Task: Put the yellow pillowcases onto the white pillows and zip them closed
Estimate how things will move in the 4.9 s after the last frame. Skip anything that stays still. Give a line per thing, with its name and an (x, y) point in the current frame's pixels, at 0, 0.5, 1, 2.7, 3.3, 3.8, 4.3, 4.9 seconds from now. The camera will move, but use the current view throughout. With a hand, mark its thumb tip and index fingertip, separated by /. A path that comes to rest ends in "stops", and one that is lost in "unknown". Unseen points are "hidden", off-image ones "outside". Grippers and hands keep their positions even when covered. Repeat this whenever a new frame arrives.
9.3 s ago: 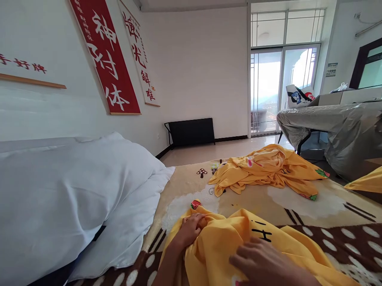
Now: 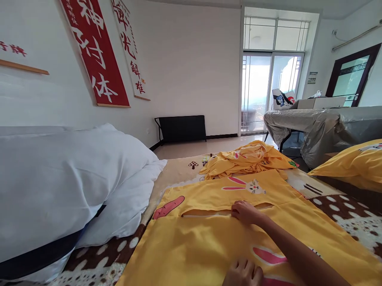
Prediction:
right hand: (234, 212)/(235, 216) (239, 222)/(238, 220) (237, 216)/(231, 213) (282, 253)/(272, 231) (250, 236)/(245, 220) (280, 233)/(269, 220) (299, 230)/(292, 216) outside/(221, 258)

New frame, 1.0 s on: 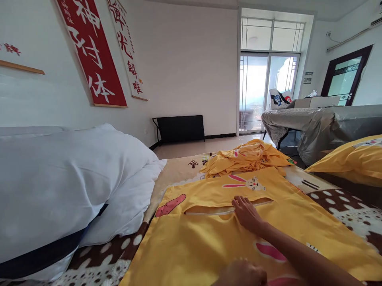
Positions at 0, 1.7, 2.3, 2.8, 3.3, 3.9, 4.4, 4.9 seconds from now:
right hand: (238, 212)/(232, 209) (283, 245)/(273, 225) (252, 230)/(246, 215) (280, 226)/(270, 215) (298, 223)/(291, 210) (234, 285)/(225, 251) (245, 241)/(235, 224) (269, 205)/(266, 194)

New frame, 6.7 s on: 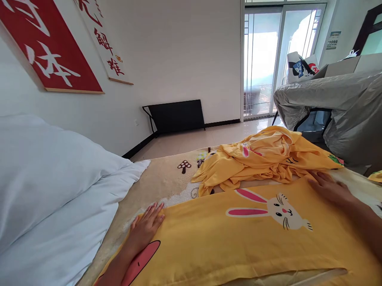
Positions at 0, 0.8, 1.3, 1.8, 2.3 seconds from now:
left hand: (161, 216)/(162, 205) (167, 215)/(175, 200) (196, 194)/(195, 188) (219, 221)/(222, 207) (144, 254)/(158, 236)

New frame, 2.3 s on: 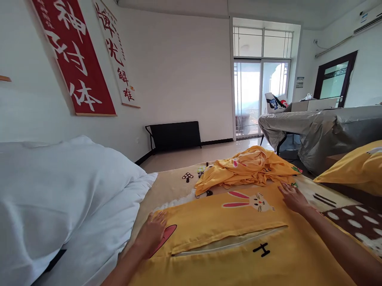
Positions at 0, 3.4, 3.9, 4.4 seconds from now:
left hand: (170, 226)/(176, 218) outside (219, 281)/(216, 254) outside/(165, 278)
right hand: (280, 197)/(276, 188) outside/(328, 260) (269, 283)/(254, 257) (313, 256)/(298, 235)

